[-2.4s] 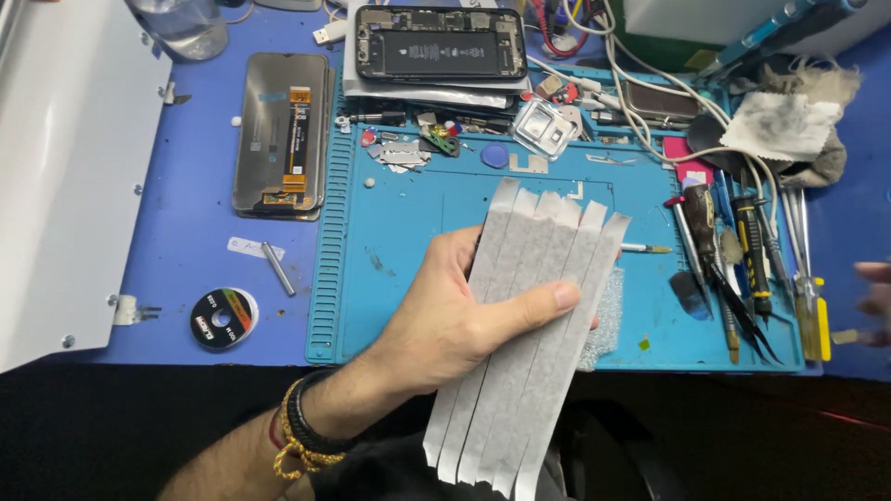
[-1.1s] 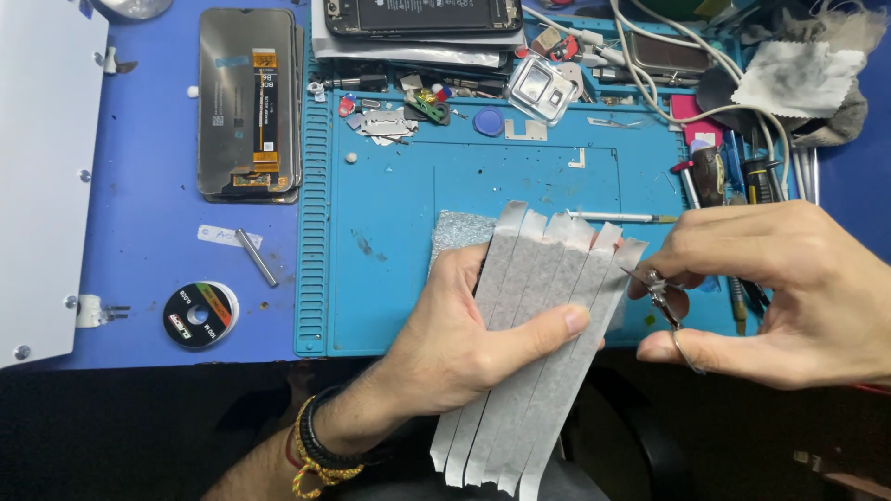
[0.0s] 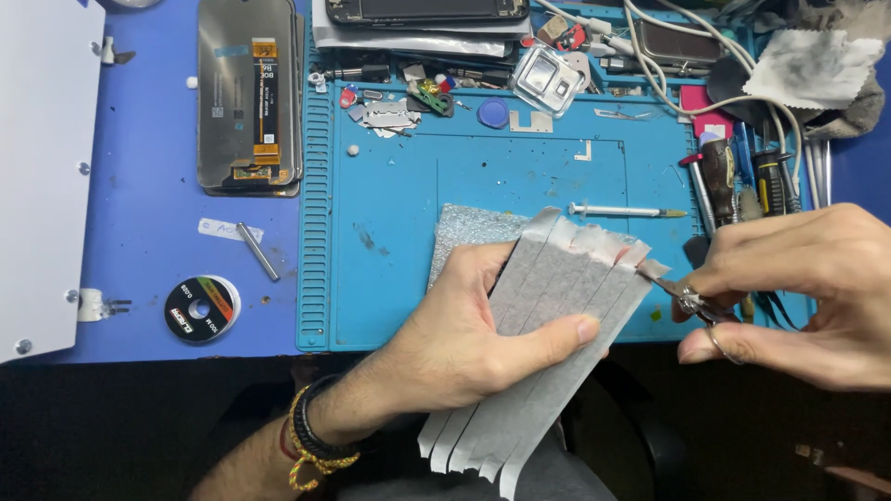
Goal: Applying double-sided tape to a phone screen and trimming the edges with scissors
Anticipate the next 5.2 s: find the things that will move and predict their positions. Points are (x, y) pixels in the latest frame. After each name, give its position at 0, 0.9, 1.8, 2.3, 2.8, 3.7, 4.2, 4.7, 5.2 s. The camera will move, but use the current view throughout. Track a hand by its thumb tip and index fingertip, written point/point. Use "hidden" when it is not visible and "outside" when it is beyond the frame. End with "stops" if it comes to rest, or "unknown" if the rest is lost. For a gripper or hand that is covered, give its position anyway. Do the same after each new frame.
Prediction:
phone screen covered in white tape strips: (536, 351) (540, 348) (539, 355) (562, 359) (541, 354) (546, 363) (550, 369) stops
small metal scissors: (688, 299) (694, 303) (789, 216) (713, 226) (817, 223) (688, 296) (693, 302) (680, 303) (678, 300)
left hand: (593, 323)/(612, 275) (591, 312)/(584, 304) (610, 316)/(596, 258) (618, 312)/(593, 232) (608, 307)/(594, 276) (611, 312)/(589, 307) (620, 325)/(601, 308) (626, 328)/(611, 300) (629, 328)/(615, 301)
right hand: (685, 356)/(675, 311) (689, 373)/(702, 327) (707, 260)/(728, 224) (632, 263)/(715, 209) (745, 287)/(729, 274) (687, 377)/(692, 322) (694, 387)/(692, 317) (680, 384)/(683, 324) (675, 379)/(682, 318)

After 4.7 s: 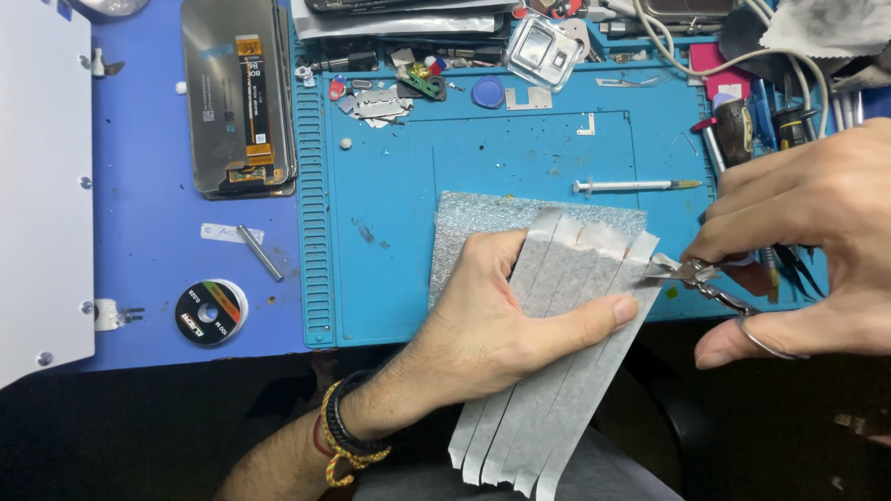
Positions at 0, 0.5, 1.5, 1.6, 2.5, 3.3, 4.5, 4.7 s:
left hand: (629, 304)/(614, 276) (631, 304)/(618, 276) (625, 303)/(620, 269) (626, 305)/(624, 269) (632, 300)/(606, 300) (632, 315)/(620, 299) (644, 331)/(609, 322) (642, 329)/(622, 314)
right hand: (694, 359)/(698, 296) (689, 354)/(696, 290) (708, 349)/(678, 271) (711, 349)/(679, 269) (691, 346)/(707, 282) (694, 369)/(708, 305) (707, 387)/(698, 317) (711, 391)/(698, 317)

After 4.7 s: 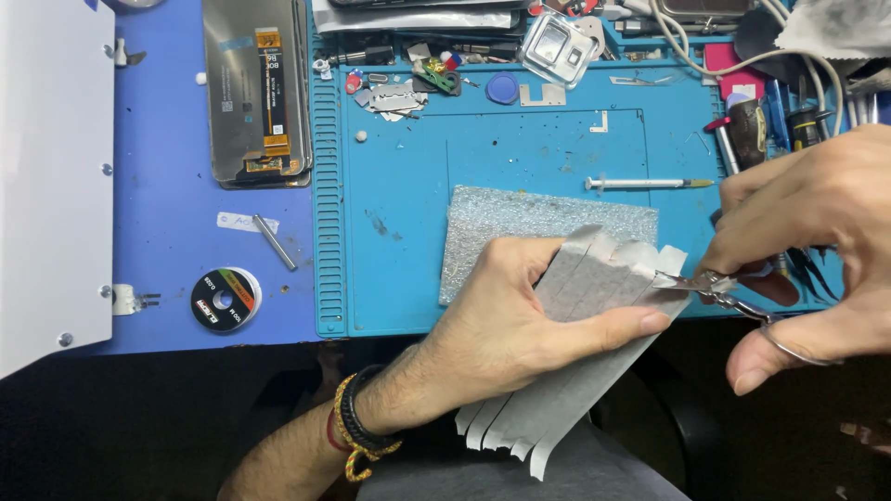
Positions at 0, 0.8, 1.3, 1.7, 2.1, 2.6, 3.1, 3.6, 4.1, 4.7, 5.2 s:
small metal scissors: (709, 285) (703, 286) (701, 287) (699, 279) (704, 276) (715, 266) (684, 272) (681, 268) (704, 261) (686, 271) (676, 269)
left hand: (655, 320)/(634, 305) (656, 326)/(631, 317) (663, 326)/(618, 322) (661, 322)/(657, 292) (663, 318)/(652, 298) (657, 320)/(601, 322) (672, 326)/(644, 310) (668, 321)/(662, 288) (662, 322)/(628, 317) (669, 329)/(649, 311) (675, 334)/(660, 314)
right hand: (720, 386)/(707, 313) (715, 387)/(700, 309) (709, 385)/(689, 315) (703, 377)/(689, 313) (714, 362)/(671, 291) (723, 366)/(693, 285) (687, 371)/(677, 295) (693, 362)/(676, 300) (713, 370)/(693, 293) (693, 370)/(689, 306) (684, 367)/(692, 303)

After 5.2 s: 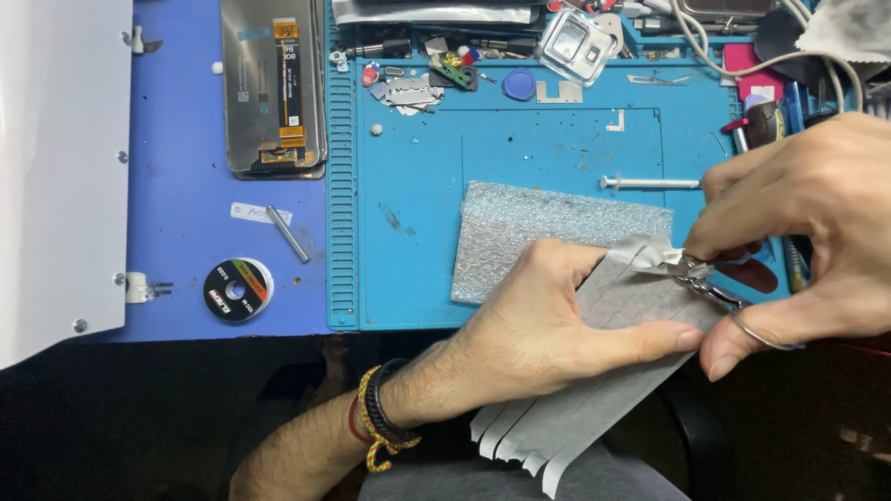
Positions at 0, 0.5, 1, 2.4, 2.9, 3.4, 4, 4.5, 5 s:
phone screen covered in white tape strips: (596, 360) (597, 361) (591, 360) (596, 375) (582, 384) (581, 389) (577, 385) (566, 374) (570, 350)
small metal scissors: (691, 271) (702, 270) (714, 258) (701, 275) (713, 283) (715, 291) (752, 250) (663, 225) (792, 203)
crumpled white tape offcut: hidden hidden hidden (653, 258) (648, 271) (667, 276) (634, 270) (638, 278) (690, 218)
left hand: (693, 336)/(676, 316) (696, 338)/(664, 319) (685, 335)/(633, 333) (700, 354)/(622, 339) (686, 387)/(605, 354) (690, 396)/(625, 365) (682, 389)/(603, 362) (663, 375)/(625, 358) (580, 252)/(588, 216)
right hand: (696, 370)/(705, 305) (713, 362)/(699, 300) (718, 362)/(724, 298) (720, 368)/(691, 304) (744, 367)/(701, 307) (727, 391)/(718, 321) (733, 331)/(698, 268) (620, 280)/(621, 268) (701, 224)/(703, 196)

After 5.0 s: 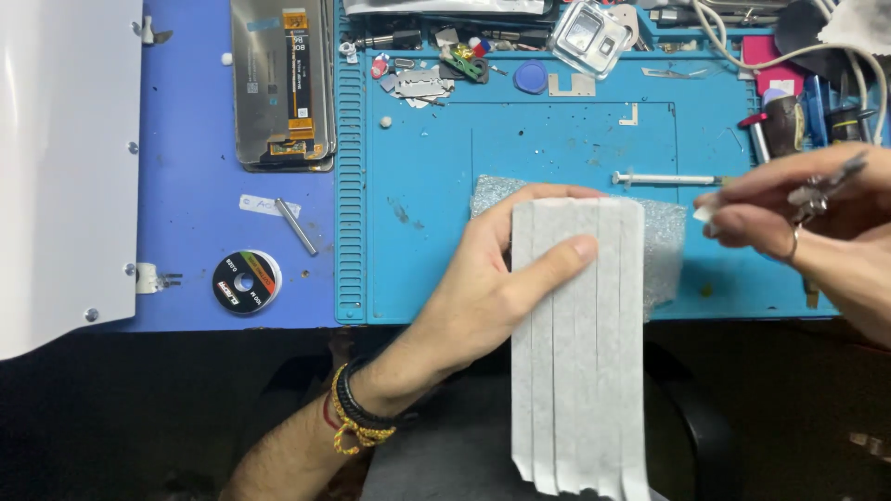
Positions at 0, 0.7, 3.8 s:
phone screen covered in white tape strips: (578, 345) (546, 272) (538, 268)
small metal scissors: (810, 199) (873, 276) (865, 356)
crumpled white tape offcut: (704, 213) (768, 292) hidden
left hand: (592, 245)/(601, 209) (634, 289)/(656, 244) (475, 393)/(455, 393)
right hand: (715, 219)/(718, 191) (775, 283)/(779, 263) (767, 348)/(773, 333)

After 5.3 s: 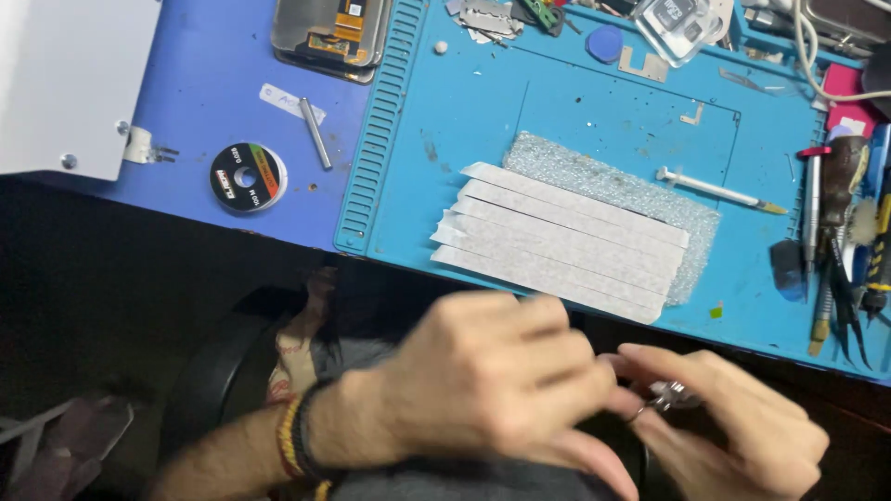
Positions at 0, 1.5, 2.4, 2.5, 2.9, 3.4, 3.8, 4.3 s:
phone screen covered in white tape strips: (562, 242) (638, 215) (584, 327) (587, 328) (598, 332) (602, 337) stops
small metal scissors: (668, 395) (774, 261) (743, 292) (737, 286) (726, 279) (730, 278) (754, 273) (735, 284)
left hand: (637, 466)/(594, 363) (643, 242)/(646, 168) (690, 261)/(699, 244) (695, 262)/(706, 250) (701, 268)/(712, 250) (701, 274)/(720, 254) (702, 270)/(715, 248) (704, 278)/(722, 271)
right hand: (606, 394)/(635, 344) (684, 269)/(714, 257) (709, 366)/(739, 312) (705, 360)/(734, 308) (693, 347)/(760, 311) (690, 351)/(746, 298) (700, 362)/(746, 287) (682, 370)/(745, 309)

